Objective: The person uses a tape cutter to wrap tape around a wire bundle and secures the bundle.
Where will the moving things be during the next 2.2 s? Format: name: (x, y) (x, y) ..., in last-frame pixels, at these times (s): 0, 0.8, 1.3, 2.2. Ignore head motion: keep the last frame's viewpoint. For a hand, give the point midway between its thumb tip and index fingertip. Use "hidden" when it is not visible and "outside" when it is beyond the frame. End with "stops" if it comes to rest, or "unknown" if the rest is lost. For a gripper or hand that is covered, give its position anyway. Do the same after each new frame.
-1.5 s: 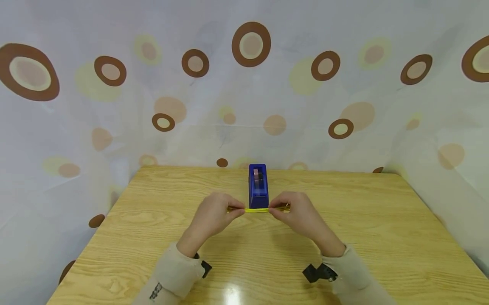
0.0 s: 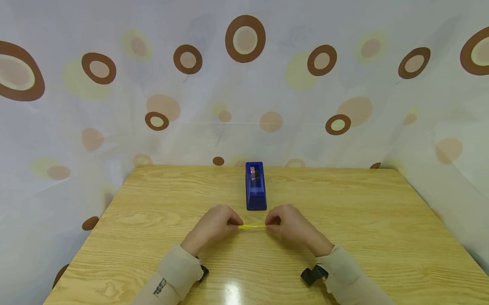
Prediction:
left hand: (246, 223) (245, 227) (245, 228) (252, 214)
right hand: (271, 224) (271, 228) (272, 229) (268, 214)

